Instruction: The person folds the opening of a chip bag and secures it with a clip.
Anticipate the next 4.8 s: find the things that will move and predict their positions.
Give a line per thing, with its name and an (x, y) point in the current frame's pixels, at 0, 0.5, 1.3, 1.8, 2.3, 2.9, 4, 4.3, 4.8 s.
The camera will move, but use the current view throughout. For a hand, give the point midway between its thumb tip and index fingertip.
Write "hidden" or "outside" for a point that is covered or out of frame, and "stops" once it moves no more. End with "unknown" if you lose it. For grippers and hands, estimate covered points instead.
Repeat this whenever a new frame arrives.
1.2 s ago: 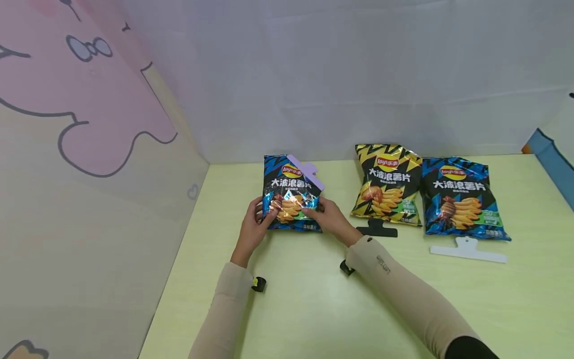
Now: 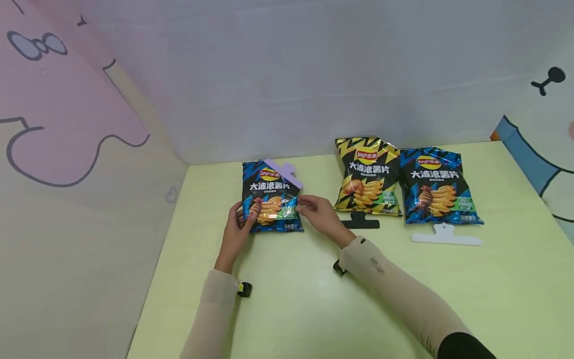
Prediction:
yellow and black chip bag: (368, 177) (368, 177) (368, 177) (368, 177) (368, 175) (365, 175) (359, 172) (357, 170) (354, 169)
left hand: (247, 206) (249, 197) (303, 175) (332, 173) (345, 179) (345, 182) (342, 182) (341, 180) (337, 179)
right hand: (296, 201) (328, 179) (376, 169) (391, 169) (388, 173) (384, 177) (377, 176) (376, 174) (373, 173)

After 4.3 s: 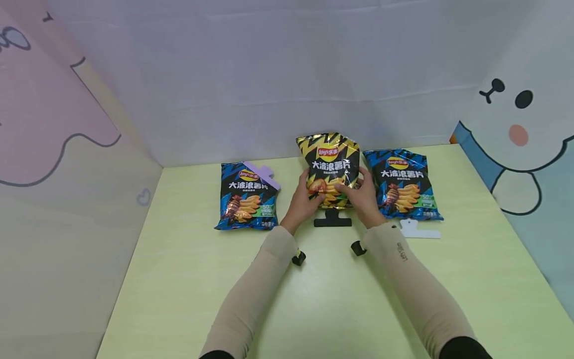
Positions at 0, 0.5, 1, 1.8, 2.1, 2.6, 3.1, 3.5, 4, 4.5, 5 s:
yellow and black chip bag: (330, 171) (327, 169) (320, 171) (313, 173) (311, 176) (304, 184) (302, 187) (302, 190) (300, 196) (299, 203) (300, 209)
left hand: (315, 180) (312, 179) (305, 181) (298, 185) (294, 188) (286, 196) (284, 199) (284, 203) (283, 208) (283, 218) (284, 223)
right hand: (348, 174) (345, 173) (340, 175) (335, 178) (332, 180) (326, 188) (324, 193) (324, 197) (323, 203) (321, 208) (321, 209)

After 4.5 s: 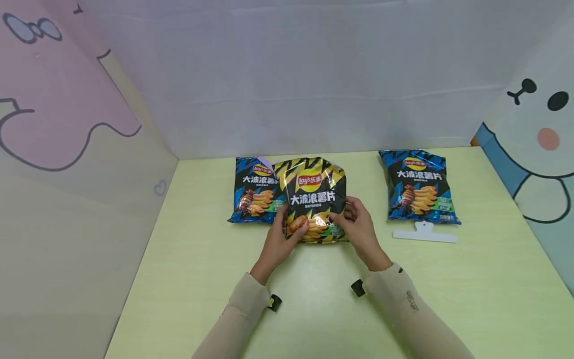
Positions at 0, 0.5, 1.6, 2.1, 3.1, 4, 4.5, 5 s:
yellow and black chip bag: (312, 200) (313, 206) (315, 213) stops
left hand: (295, 214) (296, 219) (293, 223) (276, 169) (325, 176) (315, 182) stops
right hand: (334, 206) (333, 207) (340, 190) (342, 191) (341, 191) stops

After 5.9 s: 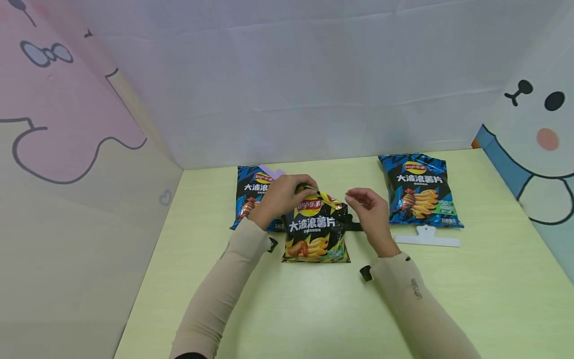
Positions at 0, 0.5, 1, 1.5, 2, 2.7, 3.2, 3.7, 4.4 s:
black bag clip: (351, 226) (346, 221) (344, 216) (348, 213) (355, 204) (345, 196) (337, 202) (330, 205) (330, 203)
right hand: (346, 194) (343, 210) (346, 215) (342, 216) (348, 201) (346, 193) (336, 197) (330, 200) (327, 198)

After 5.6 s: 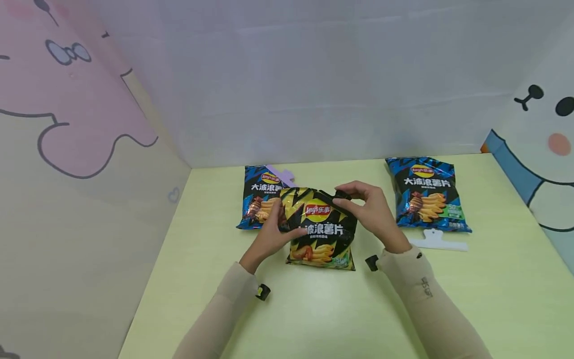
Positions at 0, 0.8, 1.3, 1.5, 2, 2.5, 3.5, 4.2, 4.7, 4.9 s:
yellow and black chip bag: (319, 228) (321, 229) (321, 229) (320, 229) (321, 226) (327, 216) (331, 185) (332, 178) stops
black bag clip: (338, 201) (339, 201) (339, 201) (339, 201) (339, 198) (346, 187) (348, 154) (347, 149) stops
left hand: (292, 211) (310, 240) (310, 239) (310, 239) (308, 236) (314, 225) (316, 197) (316, 189) stops
right hand: (332, 194) (333, 195) (337, 197) (340, 201) (336, 231) (337, 227) (344, 198) (345, 190) stops

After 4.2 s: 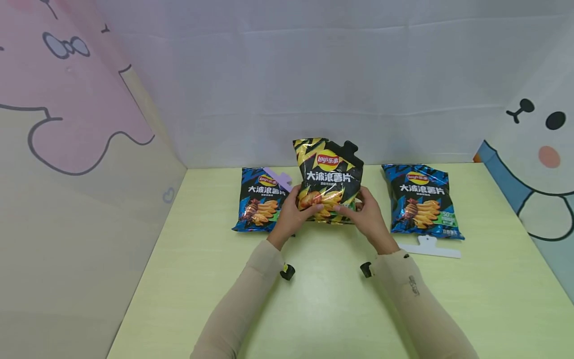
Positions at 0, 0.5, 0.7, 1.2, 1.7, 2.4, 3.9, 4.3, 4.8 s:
yellow and black chip bag: (329, 182) (328, 181) (326, 182) (327, 186) (326, 191) (325, 193) (325, 197) stops
black bag clip: (345, 154) (343, 153) (342, 155) (342, 161) (340, 165) (339, 168) (338, 173) stops
right hand: (343, 194) (342, 192) (342, 192) (344, 194) (344, 197) (344, 199) (344, 203) (351, 202) (364, 199)

